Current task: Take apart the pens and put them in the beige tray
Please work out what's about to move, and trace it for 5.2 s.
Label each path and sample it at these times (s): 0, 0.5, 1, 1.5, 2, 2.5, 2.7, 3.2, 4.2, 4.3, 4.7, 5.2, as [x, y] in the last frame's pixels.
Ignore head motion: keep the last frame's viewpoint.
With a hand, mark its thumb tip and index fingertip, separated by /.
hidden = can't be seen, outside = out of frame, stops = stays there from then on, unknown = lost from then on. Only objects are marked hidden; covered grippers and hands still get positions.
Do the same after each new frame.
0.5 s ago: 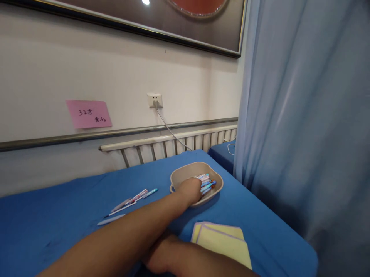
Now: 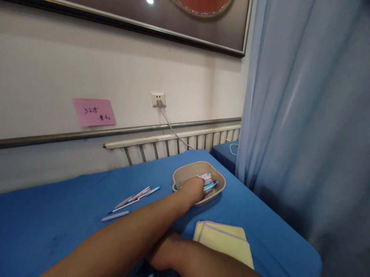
pale blue pen with teal top: [209, 187] [206, 198] stops
lavender pen barrel: [116, 215] [116, 215] [116, 215] [116, 215] [110, 237] [108, 238] [105, 234] [108, 237] [110, 242] [109, 243] [116, 260] outside
white ink refill: [124, 206] [124, 206] [124, 206] [124, 206] [115, 222] [136, 217] [140, 220] [136, 224] [132, 233] [131, 234] [131, 245] [130, 263]
left hand: [205, 193]/[202, 190] [191, 186]/[191, 187] [81, 252]/[85, 255] [106, 238]/[116, 227] [101, 248]/[110, 241] [103, 243]/[111, 240] [100, 240]/[110, 235] [105, 242]/[114, 237] [106, 246]/[116, 240] [107, 247]/[117, 241] [116, 267]/[126, 255] outside
right hand: [144, 257]/[129, 252] [145, 239]/[139, 239] [152, 225]/[155, 232] [149, 233]/[150, 237] [130, 220]/[125, 218] [141, 224]/[140, 223] [144, 224]/[146, 226] [138, 221]/[144, 224] [136, 229]/[142, 232] [135, 230]/[140, 232] [123, 240]/[125, 236] [128, 232]/[117, 243]

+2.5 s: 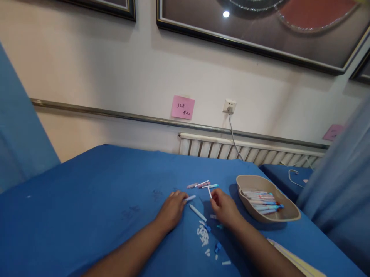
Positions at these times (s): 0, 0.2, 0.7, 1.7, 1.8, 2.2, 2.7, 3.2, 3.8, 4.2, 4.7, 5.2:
lavender pen barrel: [189, 199] [189, 195] [194, 198] [196, 202] [196, 203] [206, 218] [214, 232] [210, 222] [204, 212] [194, 205] [189, 201] [184, 197]
light blue pen barrel: [198, 212] [198, 212] [198, 212] [198, 212] [198, 212] [198, 212] [198, 212] [198, 212] [198, 212] [198, 212] [200, 204] [197, 199]
white ink refill: [210, 193] [217, 197] [216, 199] [214, 204] [214, 205] [218, 213] [224, 226] [218, 213] [212, 207] [212, 201] [217, 196] [218, 196]
left hand: [187, 200]/[190, 201] [188, 197]/[191, 197] [194, 201]/[196, 200] [194, 204]/[198, 203] [195, 205]/[199, 204] [206, 223]/[210, 218] [213, 242]/[216, 243] [210, 229]/[212, 228] [203, 217]/[205, 220] [195, 211]/[198, 209] [193, 205]/[193, 207] [190, 201]/[189, 203]
right hand: [212, 200]/[210, 199] [218, 202]/[216, 204] [216, 197]/[216, 202] [214, 202]/[215, 207] [214, 203]/[214, 206] [212, 206]/[206, 203] [224, 202]/[207, 206] [219, 200]/[213, 207] [216, 202]/[215, 208] [220, 194]/[222, 199] [225, 192]/[227, 198] [226, 192]/[228, 197]

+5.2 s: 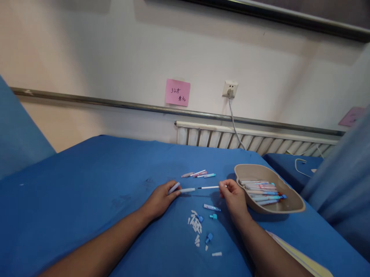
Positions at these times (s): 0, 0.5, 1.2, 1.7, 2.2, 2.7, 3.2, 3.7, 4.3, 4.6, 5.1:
lavender pen barrel: [174, 188] [176, 190] [181, 194] [180, 193] [182, 197] [183, 198] [180, 191] [183, 194] hidden hidden hidden
light blue pen barrel: [187, 190] [191, 191] [192, 197] [194, 196] [196, 198] [197, 197] [198, 197] [200, 197] [200, 197] [194, 188] [193, 189]
white ink refill: [210, 188] [208, 189] [206, 198] [206, 196] [205, 198] [206, 196] [212, 194] [214, 192] [207, 187] [198, 178] [199, 179]
patterned blue pen cap: [212, 208] [212, 208] [212, 208] [212, 208] [212, 208] [212, 208] [212, 208] [212, 208] [212, 208] [211, 207] [209, 200]
left hand: [181, 192]/[180, 194] [185, 194]/[185, 196] [188, 200]/[189, 196] [188, 197]/[187, 198] [190, 200]/[188, 203] [190, 201]/[188, 205] [187, 193]/[188, 195] [180, 194]/[186, 186] [194, 200]/[195, 200] [190, 192]/[189, 193] [190, 193]/[189, 194]
right hand: [219, 183]/[221, 189] [215, 184]/[215, 190] [209, 190]/[204, 195] [209, 189]/[205, 194] [205, 192]/[202, 198] [206, 192]/[203, 196] [207, 190]/[206, 196] [209, 189]/[208, 194] [215, 186]/[209, 186] [213, 207]/[212, 203] [209, 202]/[209, 198]

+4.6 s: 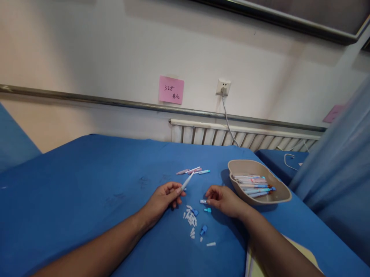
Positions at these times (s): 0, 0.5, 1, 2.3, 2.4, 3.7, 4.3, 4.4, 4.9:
light blue pen barrel: [187, 182] [187, 183] [192, 192] [190, 192] [190, 193] [189, 197] [190, 197] [190, 198] [187, 199]
white ink refill: [192, 175] [193, 175] [200, 186] [200, 189] hidden hidden hidden hidden hidden
patterned blue pen cap: [205, 202] [203, 195] [208, 185] [208, 187] [207, 189] [203, 194] stops
left hand: [184, 188]/[183, 190] [184, 189]/[183, 191] [188, 198]/[186, 197] [187, 196]/[186, 195] [187, 196]/[186, 196] [189, 198]/[186, 199] [188, 195]/[186, 192] [189, 195]/[186, 200] [190, 202]/[186, 200]
right hand: [207, 202]/[207, 198] [204, 197]/[203, 193] [211, 183]/[208, 179] [207, 186]/[206, 188] [205, 188]/[205, 190] [199, 196]/[198, 196] stops

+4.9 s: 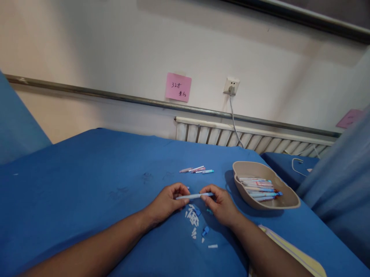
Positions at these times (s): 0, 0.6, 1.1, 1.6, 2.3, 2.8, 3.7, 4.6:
light blue pen barrel: [190, 197] [188, 187] [188, 187] [187, 184] [187, 186] [190, 188] [193, 185] [224, 170]
patterned blue pen cap: [206, 195] [199, 179] [200, 181] [199, 179] [200, 182] [201, 185] [204, 180] [234, 162]
blue pen topper: [198, 212] [198, 212] [197, 210] [213, 180] [212, 181] [212, 183] [213, 178] [242, 157]
left hand: [192, 201]/[188, 198] [188, 190]/[186, 191] [187, 191]/[186, 189] [185, 188]/[184, 186] [185, 190]/[185, 188] [187, 191]/[186, 191] [189, 190]/[190, 188] [224, 176]/[219, 175]
right hand: [203, 197]/[200, 197] [207, 190]/[206, 189] [200, 213]/[195, 209] [215, 181]/[212, 179] [218, 184]/[213, 180] [214, 184]/[210, 181] [216, 177]/[213, 179] [210, 176]/[204, 175]

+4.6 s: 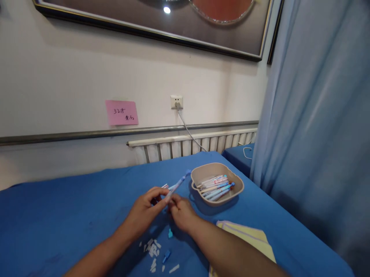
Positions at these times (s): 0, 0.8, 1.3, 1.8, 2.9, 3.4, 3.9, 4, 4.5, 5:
lavender pen barrel: hidden hidden hidden hidden [140, 229] [136, 231] [128, 235] [127, 236] stops
light blue pen barrel: [172, 192] [218, 182] [220, 184] [219, 195] stops
patterned blue pen cap: [181, 181] [226, 179] [228, 182] [229, 190] stops
blue pen topper: [188, 173] [232, 175] [233, 181] [234, 189] stops
ink refill with teal cap: [170, 192] [170, 192] [170, 192] hidden [166, 201] [165, 216] [163, 220] [161, 222] [155, 222] [157, 219]
left hand: [172, 199]/[172, 198] [213, 188]/[213, 186] [216, 191]/[213, 188] [180, 194]/[181, 193] [129, 232]/[134, 224] [128, 235]/[135, 229] [132, 238]/[137, 232] [132, 238]/[136, 233] [136, 218]/[140, 208] [145, 211]/[146, 211]
right hand: [167, 201]/[164, 202] [153, 231]/[143, 222] unknown

